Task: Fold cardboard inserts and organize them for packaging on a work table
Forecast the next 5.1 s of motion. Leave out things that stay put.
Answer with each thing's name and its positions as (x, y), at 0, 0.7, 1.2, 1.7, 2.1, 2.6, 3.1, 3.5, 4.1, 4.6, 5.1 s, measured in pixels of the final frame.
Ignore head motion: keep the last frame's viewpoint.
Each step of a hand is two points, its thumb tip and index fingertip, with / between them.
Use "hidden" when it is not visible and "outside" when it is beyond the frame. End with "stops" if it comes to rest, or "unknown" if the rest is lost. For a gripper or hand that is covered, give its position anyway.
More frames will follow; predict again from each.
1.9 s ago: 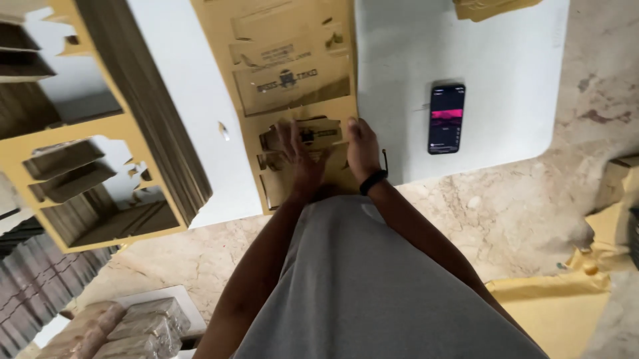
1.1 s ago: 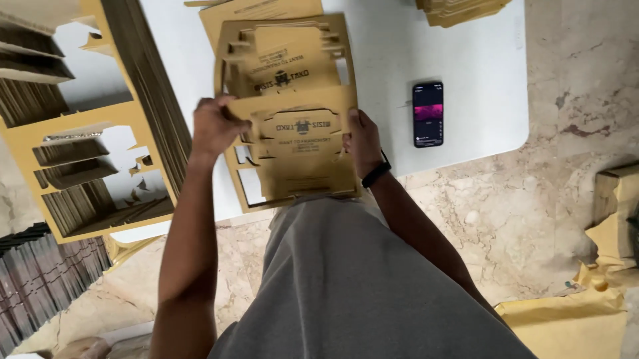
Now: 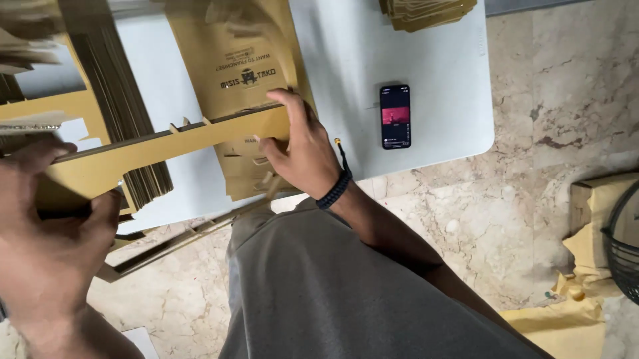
cut-out cardboard frame bundle: (170, 148) outside outside (51, 110) (64, 107) (32, 107) stops
bunch of die-cut cardboard inserts: (255, 163) (255, 163) (255, 163) (255, 163) (255, 163) (255, 163) (277, 146) (272, 150) (290, 158) (301, 144) (312, 132)
left hand: (98, 196)/(64, 151) outside outside (11, 135)/outside (16, 133)/(11, 108) outside (220, 181)/(217, 161) (234, 173)/(226, 165) (264, 159)/(245, 155) (257, 168)/(266, 156) (246, 113)/(215, 46)
right hand: (265, 138)/(269, 95) (5, 138)/outside outside (109, 116)/(107, 81) (120, 115)/(124, 83) (227, 144)/(233, 124) (322, 169)/(332, 168) (313, 186)/(316, 173) (331, 176)/(325, 156) (338, 150)/(367, 103) (368, 133)/(365, 127)

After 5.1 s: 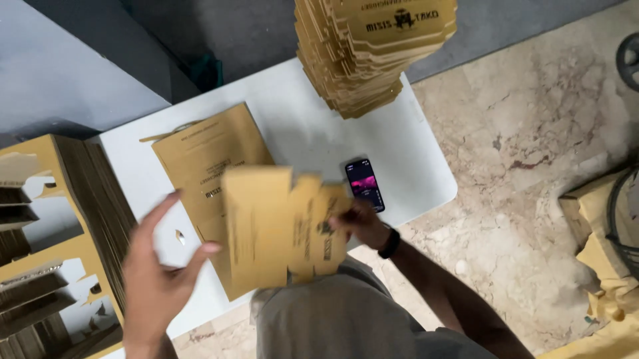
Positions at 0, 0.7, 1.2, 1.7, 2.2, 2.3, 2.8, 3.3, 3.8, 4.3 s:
bunch of die-cut cardboard inserts: (285, 227) outside hidden hidden hidden hidden hidden hidden hidden hidden
left hand: (212, 246)/(181, 200) (238, 285)/(224, 278) (227, 289)/(216, 286) (220, 289)/(218, 286) (223, 288)/(221, 285) (223, 286)/(221, 284) (214, 288)/(216, 283) (215, 284)/(212, 280) (240, 300)/(217, 280) (224, 283)/(217, 281)
right hand: (331, 220)/(329, 214) outside/(422, 17) (335, 242)/(334, 237) (307, 247)/(313, 235) (296, 256)/(302, 237) (275, 282)/(268, 252) (242, 354)/(228, 349) (275, 238)/(277, 221) (313, 266)/(313, 233) (312, 259)/(313, 233)

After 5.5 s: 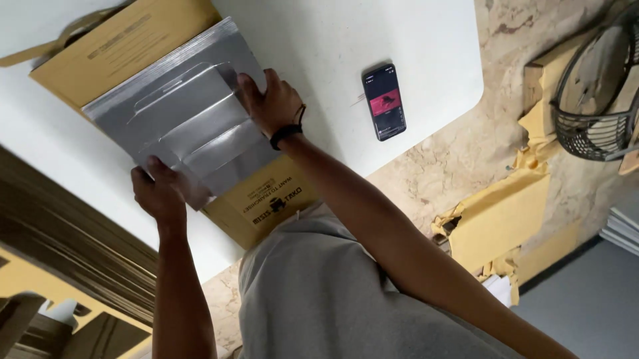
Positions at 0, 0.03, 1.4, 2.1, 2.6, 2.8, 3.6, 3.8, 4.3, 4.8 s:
bunch of long printed cardboard sheets: (175, 125) (176, 125) (227, 171) (227, 163) (224, 148) (222, 156) (220, 146) (218, 150) (218, 151) (216, 146)
left hand: (155, 159)/(159, 178) (156, 158)/(160, 178) (171, 250)/(188, 223) (262, 267)/(226, 243) (260, 262)/(237, 244) (228, 247)/(223, 238) (221, 225)/(219, 226) (228, 223)/(219, 226) (224, 224)/(219, 229) (221, 226)/(218, 229)
right hand: (236, 81)/(259, 80) (238, 81)/(260, 80) (327, 133)/(306, 146) (335, 230)/(327, 189) (334, 201)/(323, 180) (315, 204)/(307, 184) (212, 223)/(227, 227) (210, 223)/(226, 225) (212, 230)/(230, 231) (228, 241)/(245, 242)

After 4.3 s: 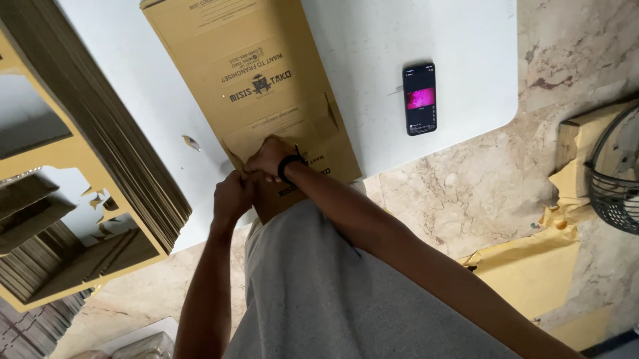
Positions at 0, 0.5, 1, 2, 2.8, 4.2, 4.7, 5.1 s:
left hand: (253, 176)/(245, 183) (250, 174)/(246, 181) (253, 174)/(243, 177) (258, 175)/(257, 186) (262, 184)/(252, 187) (272, 185)/(249, 189) (261, 197)/(239, 192) (310, 170)/(313, 123)
right hand: (245, 167)/(260, 173) (256, 183)/(270, 188) (256, 179)/(269, 185) (274, 174)/(276, 180) (267, 183)/(274, 178) (273, 182)/(278, 182) (343, 168)/(345, 167) (342, 162)/(344, 162)

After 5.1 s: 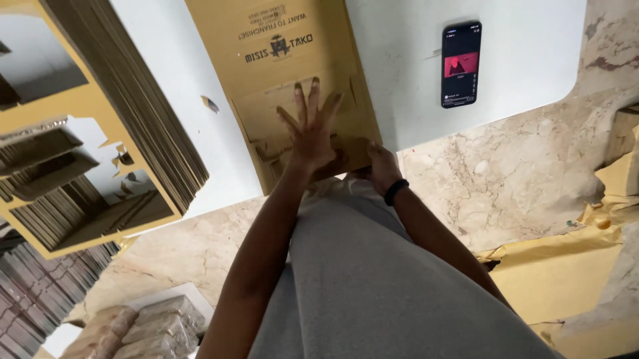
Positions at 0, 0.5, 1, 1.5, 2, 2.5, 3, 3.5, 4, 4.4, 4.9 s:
left hand: (328, 143)/(334, 92) (339, 115)/(342, 82) (338, 137)/(337, 87) (344, 136)/(332, 82) (348, 91)/(291, 53) (352, 116)/(311, 63) (344, 112)/(312, 67) (350, 115)/(315, 68) (342, 107)/(316, 69) (339, 108)/(310, 72) (336, 102)/(310, 67)
right hand: (363, 136)/(365, 137) (357, 138)/(356, 147) (343, 154)/(356, 154) (351, 121)/(365, 124) (351, 121)/(357, 125) (353, 113)/(365, 120) (353, 110)/(363, 121) (352, 119)/(363, 128) (349, 101)/(347, 118) (353, 102)/(347, 117) (353, 95)/(357, 114)

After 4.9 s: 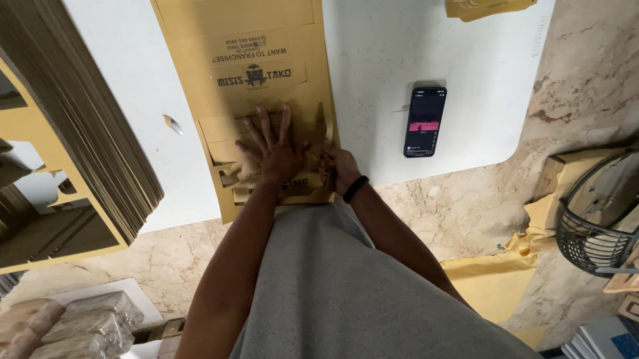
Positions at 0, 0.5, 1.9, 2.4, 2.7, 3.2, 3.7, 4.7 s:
left hand: (307, 141)/(286, 105) (304, 148)/(286, 112) (235, 171)/(228, 177) (241, 167)/(231, 177) (239, 169)/(234, 177) (240, 168)/(237, 180) (242, 176)/(234, 185) (237, 168)/(227, 177)
right hand: (324, 138)/(326, 157) (326, 142)/(324, 151) (234, 166)/(250, 181) (250, 169)/(257, 175) (253, 173)/(258, 178) (252, 175)/(258, 178) (251, 171)/(253, 174) (244, 164)/(252, 174)

